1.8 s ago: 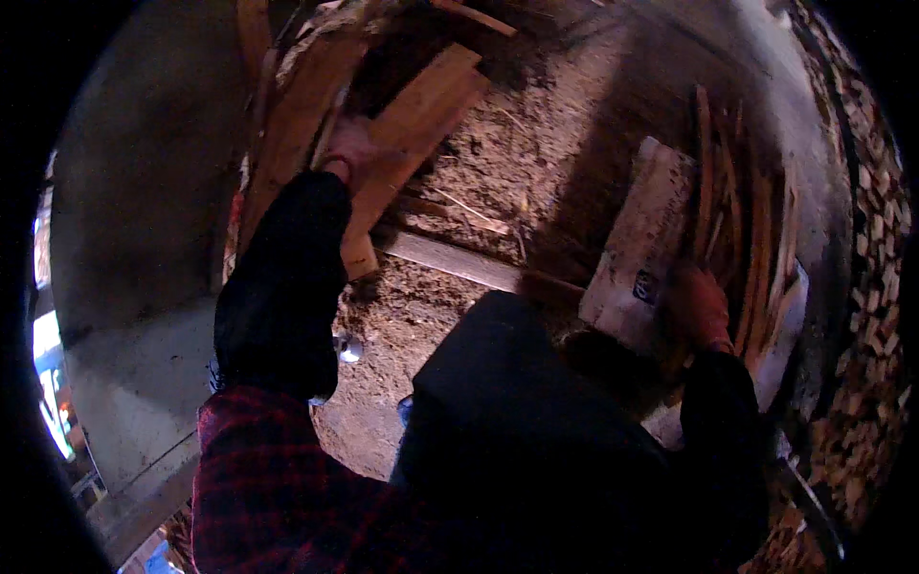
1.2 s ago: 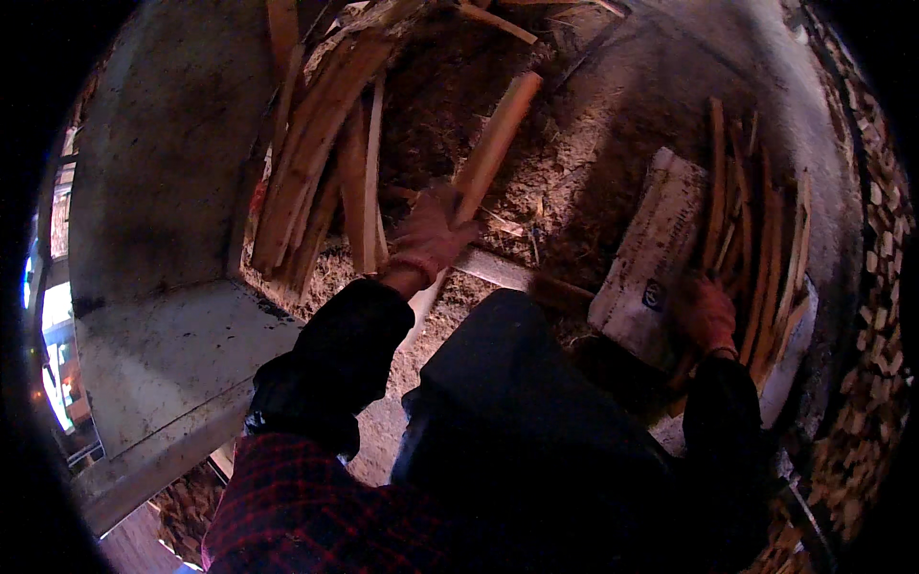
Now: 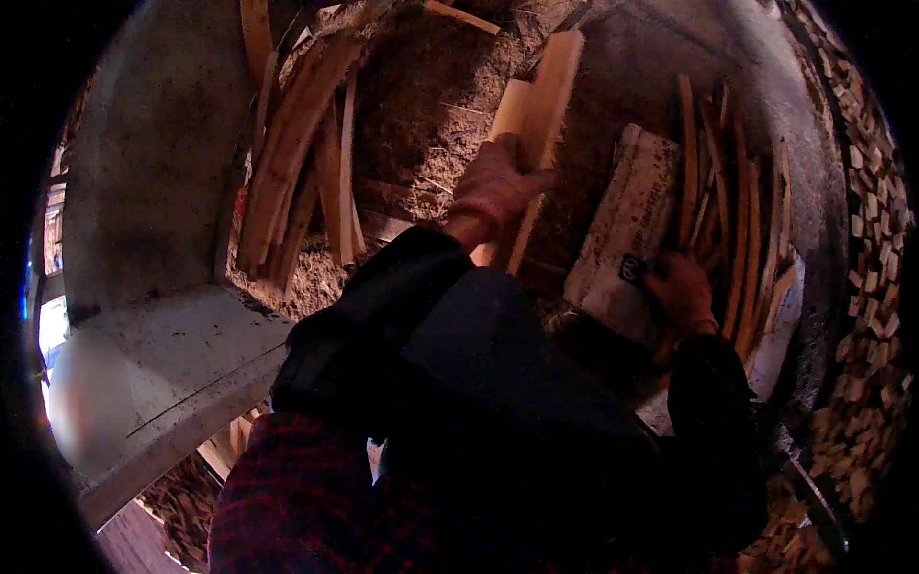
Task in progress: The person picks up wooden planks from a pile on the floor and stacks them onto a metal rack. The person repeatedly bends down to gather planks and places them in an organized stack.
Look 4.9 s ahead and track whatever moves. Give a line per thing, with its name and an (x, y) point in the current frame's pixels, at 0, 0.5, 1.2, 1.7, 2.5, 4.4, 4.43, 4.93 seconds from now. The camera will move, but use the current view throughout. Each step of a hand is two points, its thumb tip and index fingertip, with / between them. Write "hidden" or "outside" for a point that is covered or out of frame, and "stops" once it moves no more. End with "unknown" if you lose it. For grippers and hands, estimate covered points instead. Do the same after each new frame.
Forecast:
wide reddish wooden plank: (543, 136) (622, 204) stops
short pale wooden plank: (503, 151) (502, 167) (348, 453) (285, 455) stops
thin wooden stick: (347, 165) (347, 165) (347, 165) (347, 165) (395, 363) (393, 535) (390, 531) (337, 274)
left hand: (549, 183)/(511, 151) (489, 228)/(473, 196) (346, 483)/(328, 472) (378, 318)/(348, 304) (389, 450)/(378, 439) (453, 560)/(462, 561) (453, 559)/(462, 561) (373, 464)/(377, 460)
right hand: (652, 278)/(665, 259) (646, 264)/(660, 231) (661, 255)/(673, 224) (658, 274)/(664, 245) (655, 265)/(661, 237) (682, 254)/(690, 236) (683, 256)/(691, 239) (669, 256)/(677, 233)

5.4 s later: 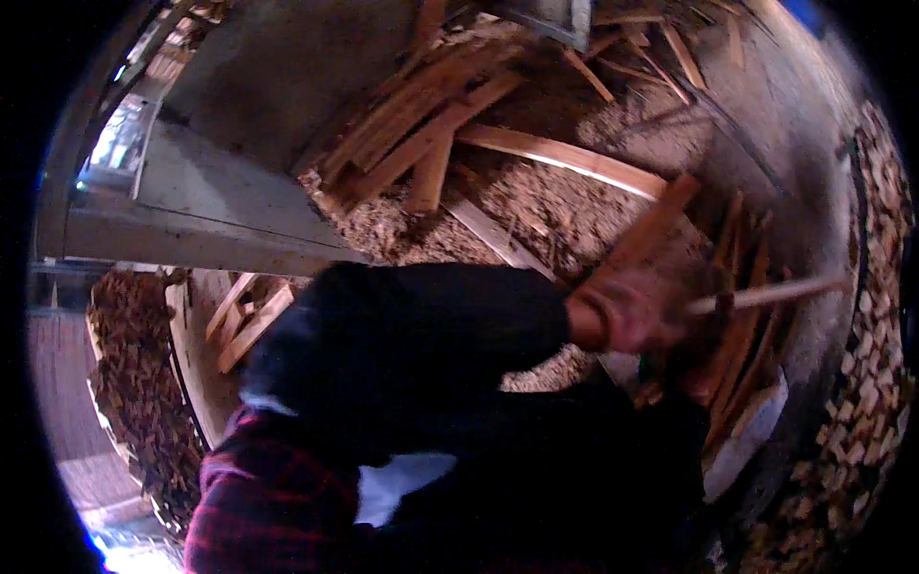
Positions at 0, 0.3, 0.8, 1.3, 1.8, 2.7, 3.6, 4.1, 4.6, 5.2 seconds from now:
long knotty wooden plank: (435, 133) (435, 133) (434, 127) (470, 114) (635, 198) (644, 269) stops
flat brown wooden plank: (429, 175) (429, 175) (429, 175) (429, 175) (429, 175) (522, 167) (668, 284) stops
long pale wooden plank: (563, 155) (563, 155) (563, 155) (563, 155) (563, 155) (563, 155) (582, 160) (607, 172) (629, 240) (629, 240)
narrow brown wooden plank: hidden hidden hidden hidden (468, 142) (468, 142) (468, 142) (468, 142) (468, 142) (512, 185)
left hand: (684, 331)/(675, 306) (587, 254)/(570, 214) (439, 195)/(422, 187) (457, 187)/(435, 188) (563, 292)/(565, 237) (496, 212)/(477, 191) (559, 178)/(556, 137) (612, 183)/(597, 172) (588, 265)/(583, 215) (518, 210)/(500, 190)
right hand: (720, 319)/(711, 295) (746, 351)/(759, 338) (706, 351)/(739, 344) (707, 352)/(732, 338) (713, 356)/(739, 357) (712, 370)/(745, 363) (707, 352)/(739, 353) (709, 358)/(743, 361) (739, 359)/(764, 360) (712, 367)/(739, 362)

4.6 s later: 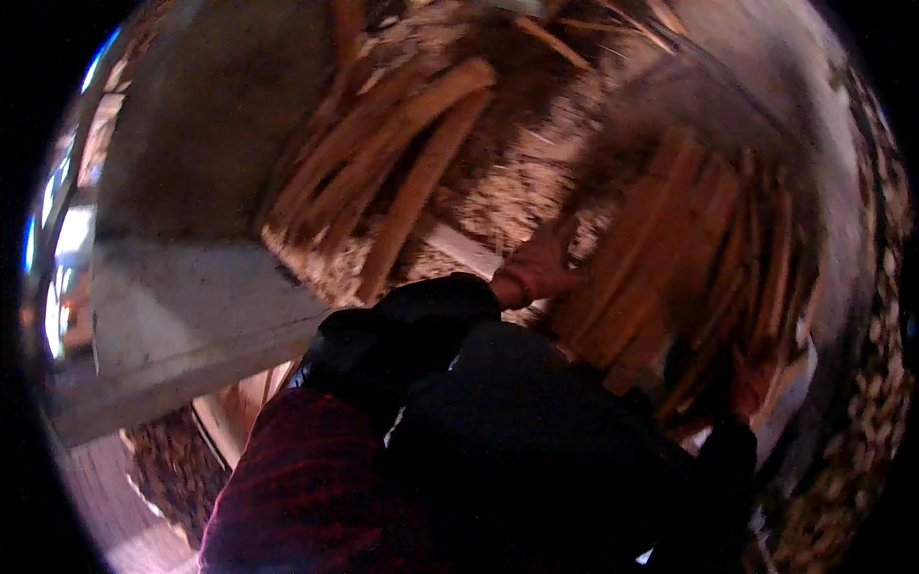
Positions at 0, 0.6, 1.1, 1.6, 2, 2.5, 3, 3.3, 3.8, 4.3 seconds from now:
narrow brown wooden plank: (419, 189) (477, 219) (611, 225) (597, 225) (605, 233) (605, 233) (605, 233) (605, 233) (598, 229) (591, 225)
broad light wooden plank: hidden hidden hidden (382, 33) (388, 91) (395, 115) (612, 197) (602, 207) (603, 223) (585, 204)
left hand: (587, 276)/(571, 215) (494, 233)/(470, 209) (623, 257)/(600, 225) (583, 277)/(570, 240) (435, 173)/(402, 135) (397, 166)/(378, 143) (564, 273)/(546, 231) (585, 263)/(571, 230) (585, 253)/(585, 251) (565, 239)/(568, 242)
right hand: (766, 347)/(793, 347) (738, 350)/(766, 339) (739, 345)/(771, 337) (737, 345)/(766, 331) (737, 343)/(767, 338) stops

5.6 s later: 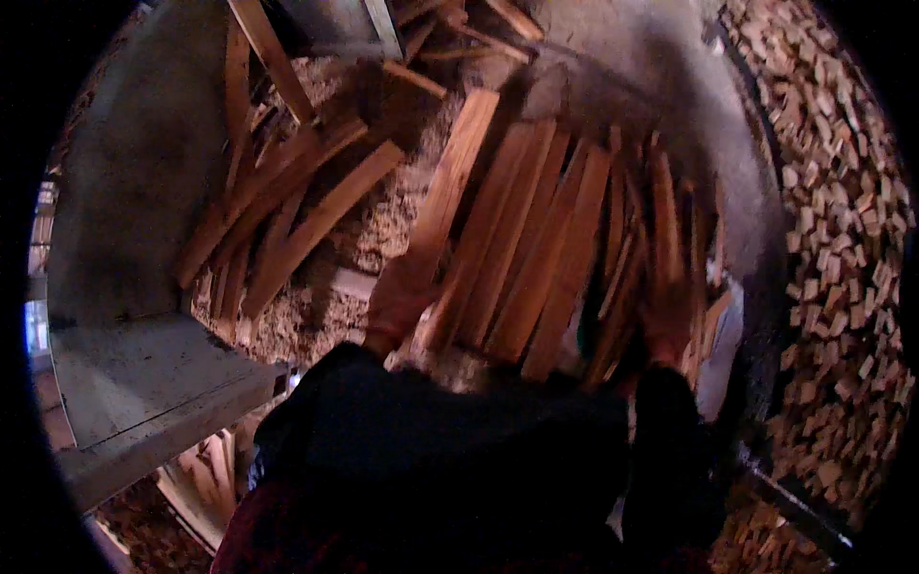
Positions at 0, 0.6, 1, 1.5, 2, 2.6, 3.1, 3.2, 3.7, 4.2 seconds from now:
broad light wooden plank: (445, 198) (378, 181) (316, 260) (354, 267) (443, 244) (452, 238) (454, 246) (454, 246) hidden hidden
long tan wooden plank: (319, 220) (319, 220) (319, 220) (319, 220) (319, 220) (319, 220) (329, 208) (348, 205) (471, 251) (471, 251)
left hand: (443, 295)/(422, 262) (388, 303)/(349, 273) (316, 354)/(301, 335) (333, 348)/(327, 330) (429, 329)/(413, 300) (417, 327)/(399, 306) (292, 275)/(271, 252) (314, 280)/(290, 257) (365, 248)/(319, 210) (292, 202)/(268, 167)
right hand: (639, 299)/(670, 287) (628, 310)/(673, 284) (625, 309)/(662, 282) (624, 307)/(668, 281) (628, 310)/(662, 285) (636, 305)/(668, 284) (648, 313)/(669, 286) (642, 314)/(672, 288) (654, 317)/(680, 295) (668, 319)/(688, 295)

